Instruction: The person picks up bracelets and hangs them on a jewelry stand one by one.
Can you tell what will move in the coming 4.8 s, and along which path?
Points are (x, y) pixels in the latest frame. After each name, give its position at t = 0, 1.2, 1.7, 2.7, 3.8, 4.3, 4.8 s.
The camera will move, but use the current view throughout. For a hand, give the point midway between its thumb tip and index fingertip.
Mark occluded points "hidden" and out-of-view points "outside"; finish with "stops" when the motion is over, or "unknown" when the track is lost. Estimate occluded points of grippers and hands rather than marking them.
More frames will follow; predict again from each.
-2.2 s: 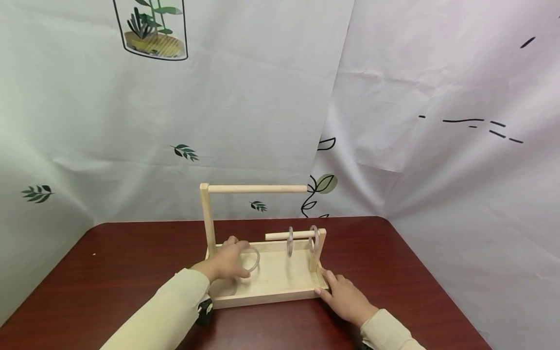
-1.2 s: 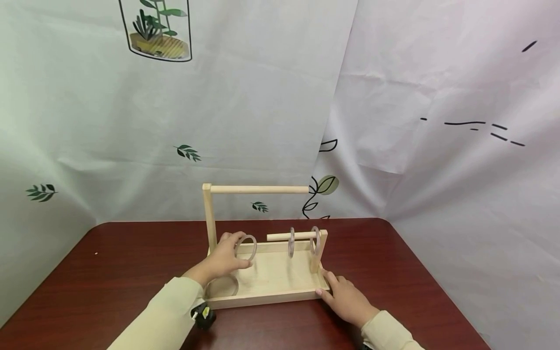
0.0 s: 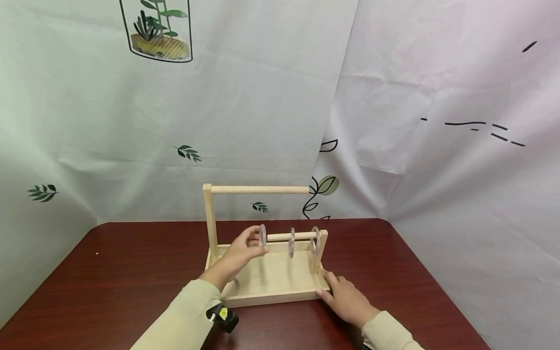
translucent pale pink bangle: (263, 238) (279, 240) (284, 241) stops
left hand: (260, 240) (277, 242) (281, 243) (284, 244) (281, 244) (270, 242) (264, 246)

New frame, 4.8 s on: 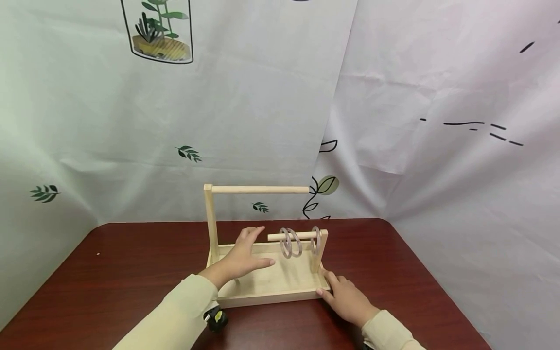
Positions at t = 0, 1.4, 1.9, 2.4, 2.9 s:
left hand: (265, 246) (241, 271) (238, 278) (236, 286) (227, 288)

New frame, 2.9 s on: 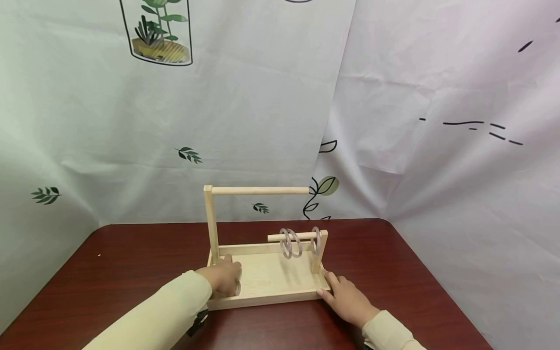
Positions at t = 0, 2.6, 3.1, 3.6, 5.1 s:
translucent pale pink bangle: (227, 286) hidden (233, 280) (235, 269) (243, 254)

